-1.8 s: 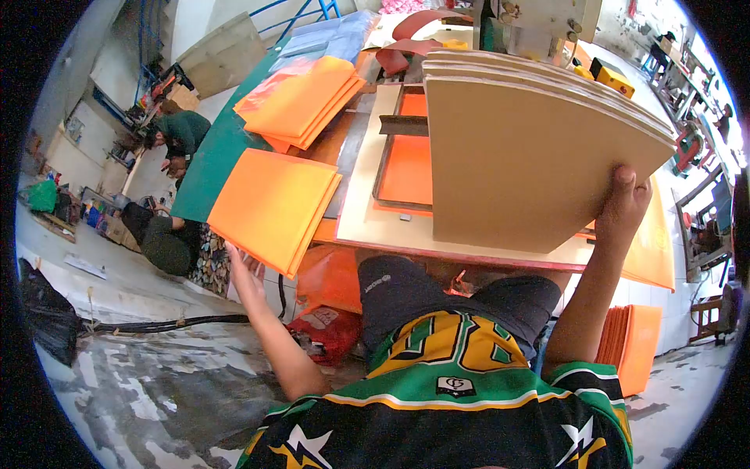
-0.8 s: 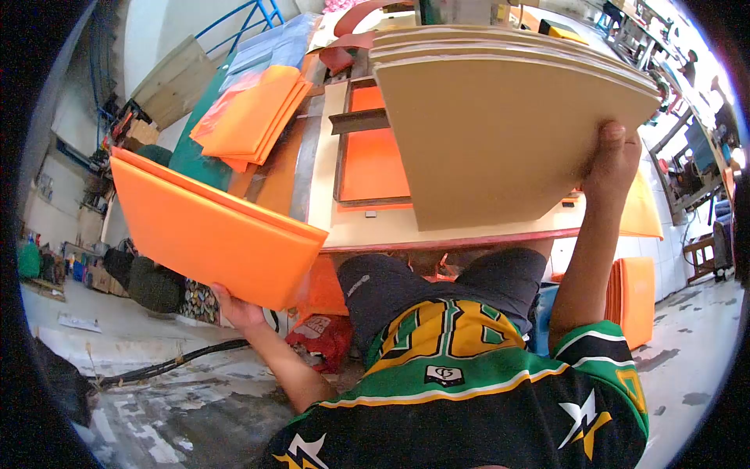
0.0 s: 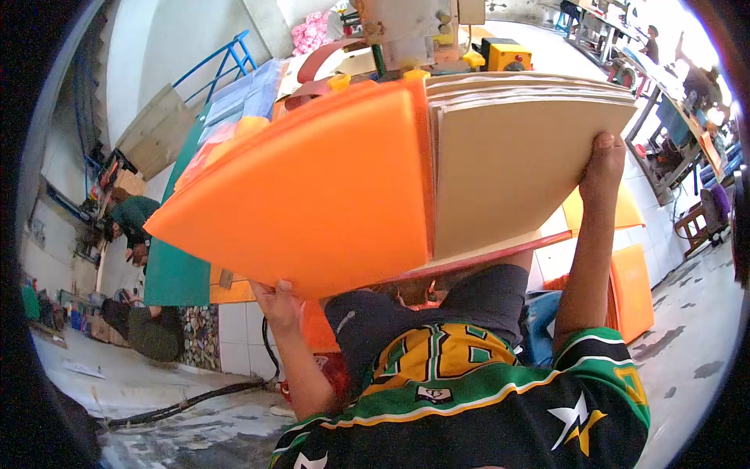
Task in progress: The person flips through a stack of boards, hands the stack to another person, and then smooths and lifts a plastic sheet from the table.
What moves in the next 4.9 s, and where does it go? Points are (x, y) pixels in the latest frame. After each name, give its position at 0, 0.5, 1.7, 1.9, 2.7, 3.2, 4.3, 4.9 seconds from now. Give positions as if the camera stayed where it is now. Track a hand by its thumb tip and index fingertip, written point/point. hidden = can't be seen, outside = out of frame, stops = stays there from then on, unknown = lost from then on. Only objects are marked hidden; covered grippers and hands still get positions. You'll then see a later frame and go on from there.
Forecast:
stack of orange folders: (314, 197) (320, 199) (304, 209) (300, 203) (320, 202) (320, 203) (316, 190) (315, 177)
left hand: (283, 280)/(247, 253) (288, 276)/(264, 243) (173, 216)/(172, 214) (171, 206)/(170, 205) (177, 233)/(178, 212) (183, 245)/(178, 230) (208, 221)/(153, 203) (289, 250)/(285, 238)
right hand: (603, 132)/(585, 118) (606, 135)/(585, 122) (611, 147)/(587, 126) (614, 149)/(588, 123) (616, 151)/(588, 125) (614, 152)/(588, 125) (613, 147)/(589, 123) (606, 139)/(584, 121)

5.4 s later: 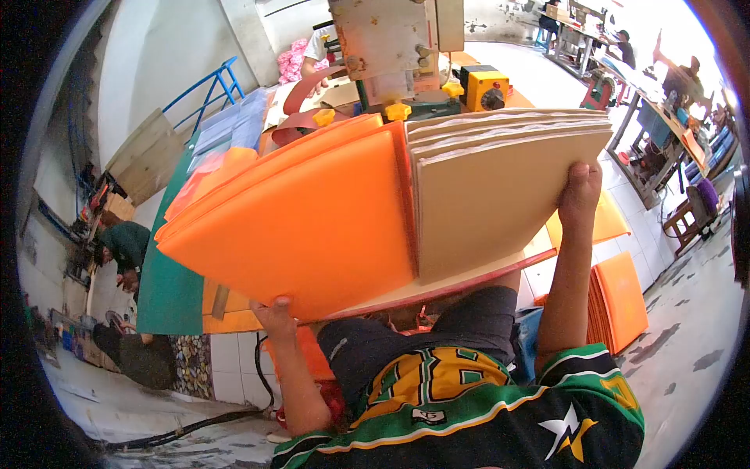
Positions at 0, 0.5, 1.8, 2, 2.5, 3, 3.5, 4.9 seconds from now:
stack of brown boards: (497, 191) (495, 193) (487, 189) (487, 185) (492, 185) (493, 183) (480, 179) (490, 185)
stack of orange folders: (307, 223) (305, 222) (296, 221) (292, 223) (285, 232) (285, 231) (288, 229) (182, 294)
left hand: (282, 299)/(273, 279) (281, 301)/(258, 271) (274, 297)/(269, 277) (276, 298)/(271, 273) (272, 296)/(264, 273) (272, 302)/(257, 272) (281, 304)/(264, 269) (177, 335)/(183, 317)
right hand: (584, 164)/(562, 146) (583, 168)/(563, 145) (581, 163)/(564, 147) (580, 169)/(564, 149) (576, 165)/(562, 150) (575, 165)/(562, 148) (555, 180)/(545, 162) (549, 204)/(533, 193)

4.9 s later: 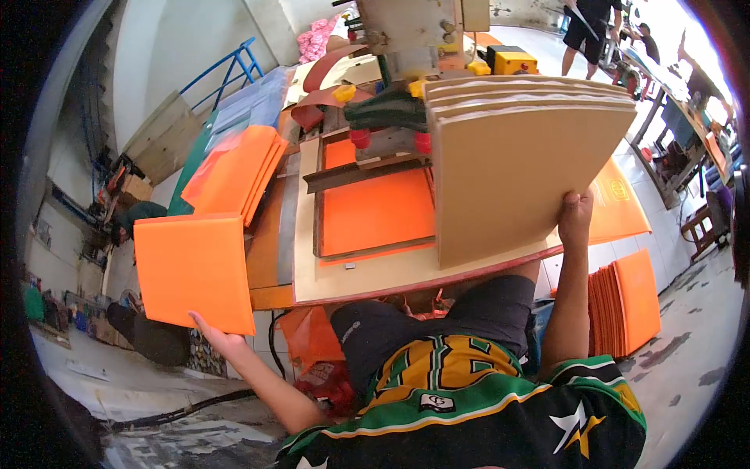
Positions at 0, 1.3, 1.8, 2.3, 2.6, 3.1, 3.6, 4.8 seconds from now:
stack of brown boards: (516, 169) (585, 165) (581, 167) (542, 163) (528, 166) (524, 161) (654, 116) (615, 74)
stack of orange folders: (195, 272) (223, 282) stops
left hand: (189, 314)/(196, 295) (215, 310)/(205, 307) (456, 244)/(432, 210) (433, 231)/(414, 219) (422, 235)/(408, 222) (428, 244)/(411, 222) (543, 146)/(509, 111) (442, 264)/(438, 244)
right hand: (575, 194)/(559, 180) (566, 204)/(554, 185) (563, 216)/(558, 180) (532, 224)/(531, 180) (522, 233)/(525, 188) (524, 236)/(523, 191) (600, 216)/(590, 185) (624, 97)/(619, 100)

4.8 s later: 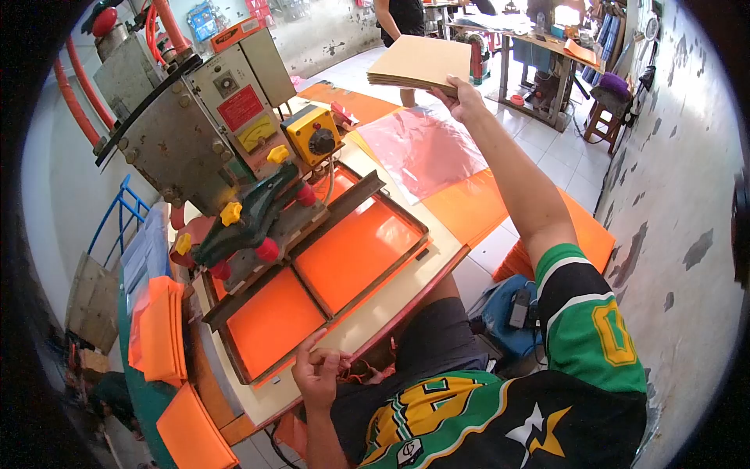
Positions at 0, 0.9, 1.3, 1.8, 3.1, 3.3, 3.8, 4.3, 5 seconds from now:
stack of brown boards: (422, 63) (415, 66) outside stops
right hand: (449, 76)/(447, 81) (440, 76)/(437, 84) (444, 88)/(442, 93) (460, 149)/(474, 139) (462, 152)/(477, 147) stops

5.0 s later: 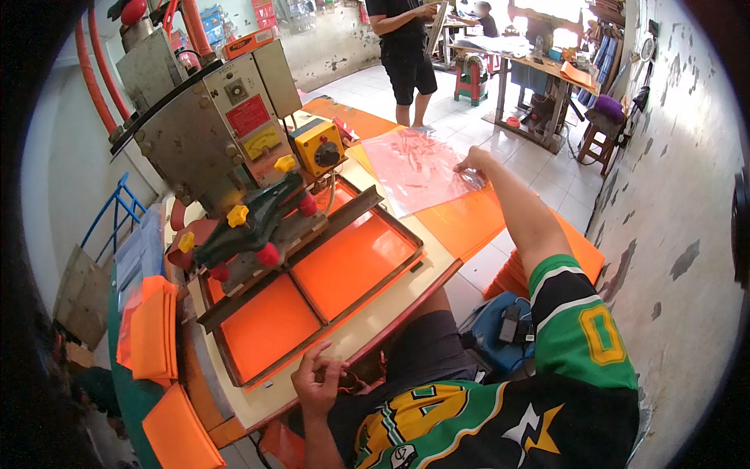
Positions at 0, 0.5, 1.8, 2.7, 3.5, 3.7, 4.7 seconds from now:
right hand: (455, 171)/(472, 166) (432, 86)/(443, 74) (440, 178)/(464, 161) (441, 176)/(463, 163) (441, 178)/(466, 156) stops

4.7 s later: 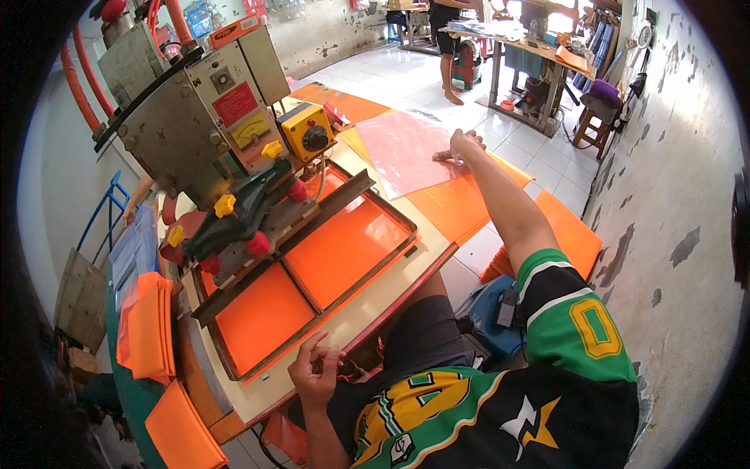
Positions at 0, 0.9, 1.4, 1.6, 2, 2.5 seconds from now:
clear plastic sheet: (409, 151) (410, 152) (426, 125) (448, 90) (436, 133) (271, 284)
left hand: (333, 350)/(325, 334) (332, 350)/(325, 335) (334, 350)/(325, 335) (334, 350)/(326, 336) (343, 350)/(331, 327) (262, 374)/(247, 346)
right hand: (436, 161)/(462, 136) (440, 153)/(458, 142) (466, 123)/(462, 114) (505, 96)/(497, 84) (559, 118)/(553, 101) (388, 264)/(370, 246)

